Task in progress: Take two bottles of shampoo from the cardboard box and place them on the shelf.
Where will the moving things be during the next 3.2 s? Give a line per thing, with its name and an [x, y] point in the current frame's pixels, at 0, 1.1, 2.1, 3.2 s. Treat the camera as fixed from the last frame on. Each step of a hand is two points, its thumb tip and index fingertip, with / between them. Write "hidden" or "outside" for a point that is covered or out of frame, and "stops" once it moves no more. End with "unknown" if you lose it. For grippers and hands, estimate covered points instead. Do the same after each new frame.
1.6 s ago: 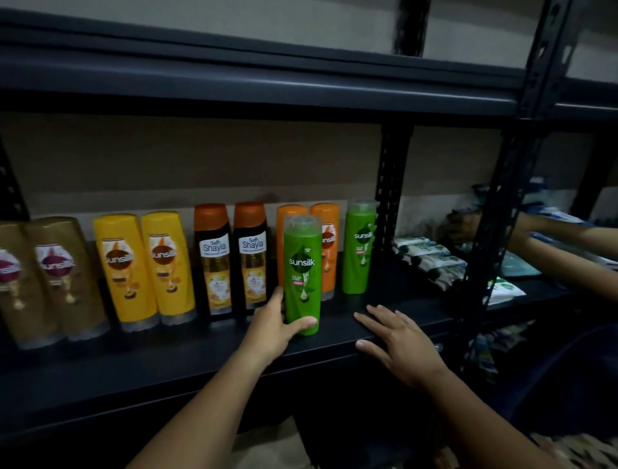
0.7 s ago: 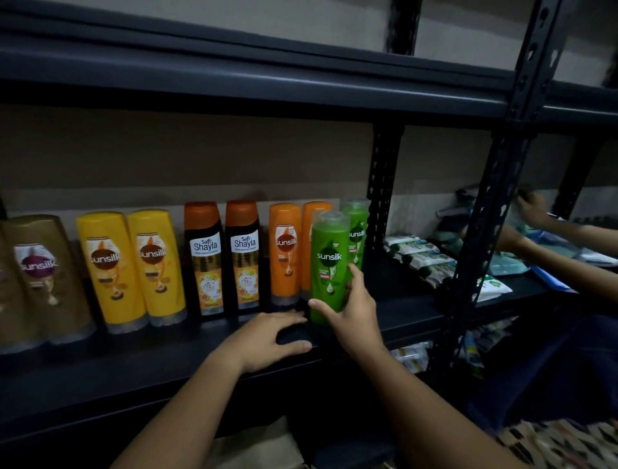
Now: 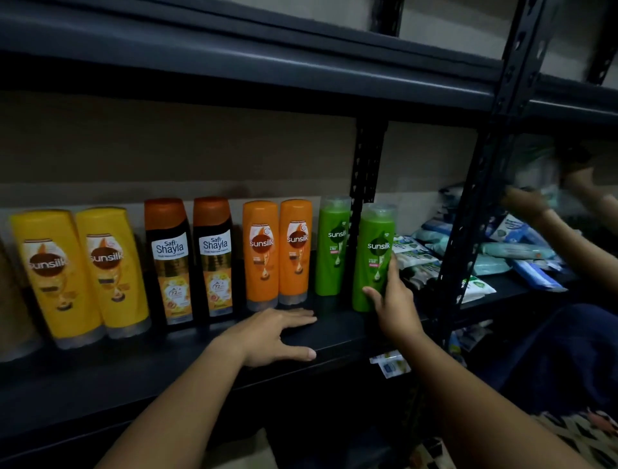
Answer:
green Sunsilk bottle: [373, 257] [362, 245] stops
right hand: [366, 289]/[391, 249] [359, 273]/[377, 246] [360, 275]/[372, 249] [352, 293]/[375, 270]

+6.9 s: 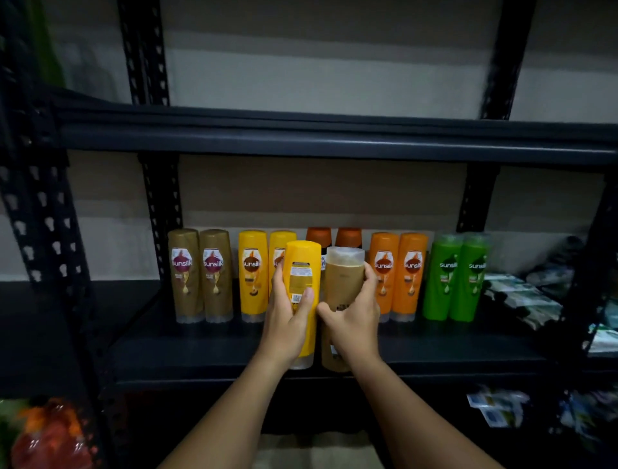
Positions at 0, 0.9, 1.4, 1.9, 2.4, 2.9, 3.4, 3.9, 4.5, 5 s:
gold-brown Sunsilk bottle: [342, 305] [342, 283] [358, 290] [347, 295] [345, 297] [338, 298] [343, 301] [343, 299] stops
left hand: [310, 285]/[281, 258] [302, 286]/[273, 261] [301, 288]/[272, 263] [302, 288]/[275, 263] [305, 258]/[284, 222] [311, 267]/[301, 241] [307, 266]/[299, 242] [306, 265]/[308, 241] [319, 279]/[296, 231] [303, 342]/[275, 301]
right hand: [319, 311]/[352, 270] [328, 300]/[350, 256] [341, 304]/[336, 295] [329, 320]/[323, 308] [340, 268]/[351, 227] [328, 266]/[337, 241] [329, 270]/[342, 241] [329, 270]/[339, 238] [328, 286]/[346, 234] [330, 335]/[362, 284]

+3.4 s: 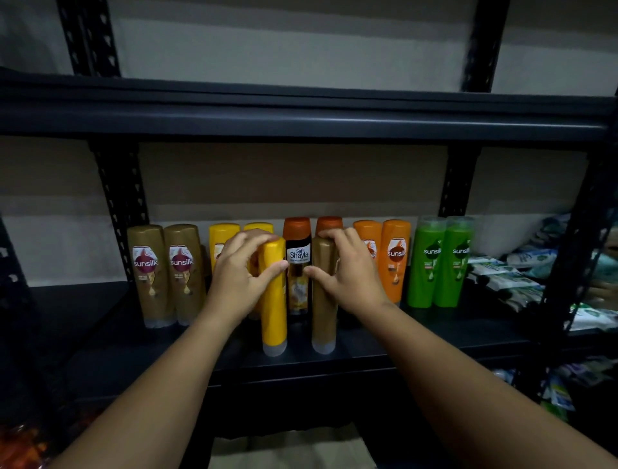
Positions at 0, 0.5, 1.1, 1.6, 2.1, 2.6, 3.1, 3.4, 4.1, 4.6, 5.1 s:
yellow Sunsilk bottle: [274, 296] [274, 294] [274, 295] [274, 291] [273, 291] [271, 288] [255, 286] stops
left hand: [284, 260]/[274, 235] [283, 259]/[284, 233] [297, 274]/[270, 222] [284, 340]/[252, 299] [285, 344]/[258, 309] [227, 364]/[223, 333] [228, 364]/[224, 332] [228, 365]/[223, 332] [228, 365]/[224, 332] [245, 368]/[242, 351] [276, 365]/[279, 344]
right hand: [308, 263]/[321, 232] [308, 263]/[318, 228] [307, 280]/[325, 223] [313, 331]/[344, 275] [311, 333]/[342, 295] [259, 330]/[291, 284] [245, 326]/[278, 277] [247, 326]/[279, 275] [250, 324]/[281, 276] [293, 332]/[311, 307] [305, 331]/[335, 292]

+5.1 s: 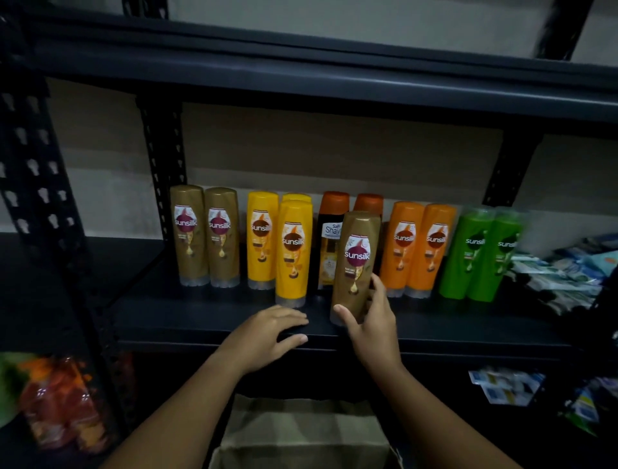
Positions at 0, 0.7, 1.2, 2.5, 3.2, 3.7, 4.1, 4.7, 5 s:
gold-brown Sunsilk bottle: [354, 269] [225, 262] [215, 258] [188, 248] [174, 254] stops
left hand: [305, 335]/[309, 315] [181, 331]/[179, 302] [177, 278]/[176, 274] [195, 276]/[167, 248] [191, 287]/[127, 262] outside/[244, 429] outside outside outside
right hand: [337, 306]/[370, 271] [203, 301]/[240, 261] [201, 318]/[224, 293] [206, 325]/[228, 299] [211, 329]/[232, 301] outside/[316, 434] outside outside outside

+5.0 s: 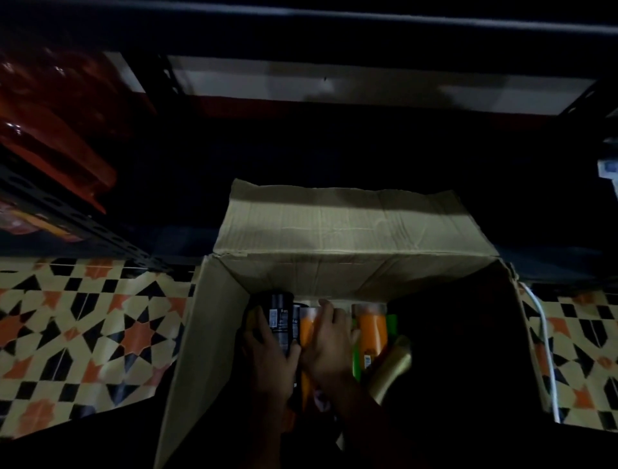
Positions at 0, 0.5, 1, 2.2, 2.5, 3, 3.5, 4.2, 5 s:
orange Sunsilk bottle: [311, 367] [313, 370] [350, 388] hidden hidden hidden hidden hidden hidden
left hand: [294, 336]/[251, 309] [290, 340]/[246, 307] [305, 333]/[262, 271] unknown
right hand: [299, 345]/[321, 303] [286, 337]/[330, 290] [314, 340]/[364, 275] unknown

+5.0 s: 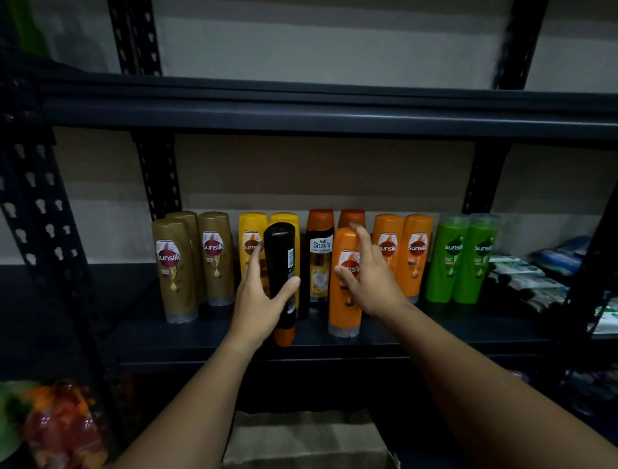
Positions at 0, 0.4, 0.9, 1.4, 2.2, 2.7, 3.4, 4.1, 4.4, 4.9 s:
black Safi Shayla bottle with orange cap: [282, 282] [287, 282] [284, 281] [286, 282] [269, 284] [254, 275] [258, 278] [296, 281] [309, 278] [309, 279]
orange Sunsilk bottle: [346, 282] [345, 282] [345, 281] [346, 282] [346, 282] [345, 283] [348, 281] [356, 281] [359, 281] [387, 284]
left hand: [297, 278]/[259, 240] [300, 285]/[258, 246] [298, 289]/[264, 254] [312, 284]/[258, 237] [263, 288]/[296, 279] [281, 277]/[239, 248] [268, 321]/[246, 290] [304, 326]/[285, 301] [318, 321]/[295, 297] [364, 342]/[360, 321]
right hand: [337, 264]/[356, 219] [338, 265]/[356, 220] [338, 265]/[356, 218] [338, 266]/[357, 221] [339, 267]/[355, 221] [339, 268]/[356, 220] [327, 319]/[374, 261] [337, 320]/[381, 265] [340, 320]/[384, 266] [367, 321]/[412, 270]

